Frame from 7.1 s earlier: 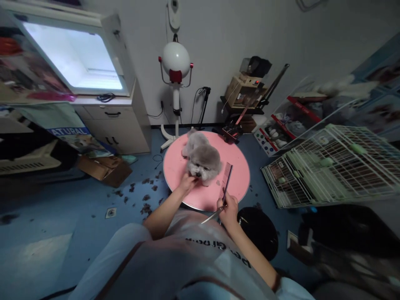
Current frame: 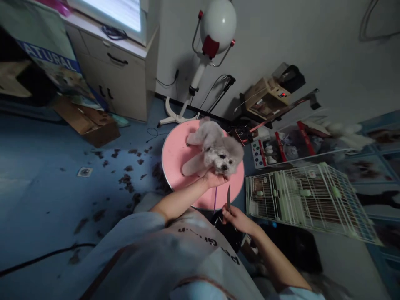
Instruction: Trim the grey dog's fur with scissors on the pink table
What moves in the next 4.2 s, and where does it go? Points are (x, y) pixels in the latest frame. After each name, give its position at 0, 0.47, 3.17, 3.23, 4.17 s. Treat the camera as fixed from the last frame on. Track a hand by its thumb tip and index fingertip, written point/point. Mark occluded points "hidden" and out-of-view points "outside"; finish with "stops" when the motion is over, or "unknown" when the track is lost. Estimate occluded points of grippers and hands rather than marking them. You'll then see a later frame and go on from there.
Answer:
metal grooming scissors: (228, 203) (227, 194) (215, 189) (219, 187) (215, 186)
left hand: (221, 163)/(224, 165) (220, 160)/(225, 159) (215, 171)/(217, 173) (217, 167)/(219, 170) unknown
right hand: (221, 212)/(223, 214) (231, 208)/(229, 204) (212, 195)/(213, 198) (216, 194)/(214, 197) (215, 187)/(217, 177)

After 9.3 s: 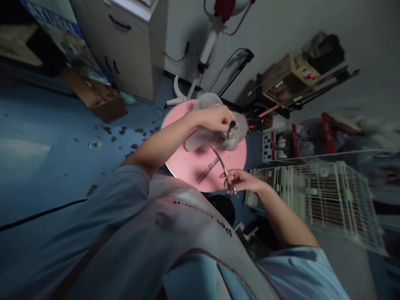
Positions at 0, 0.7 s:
metal grooming scissors: (225, 171) (230, 161)
left hand: (222, 127)/(220, 129) (229, 129)/(227, 132)
right hand: (231, 191)/(221, 179) (232, 177)/(225, 167)

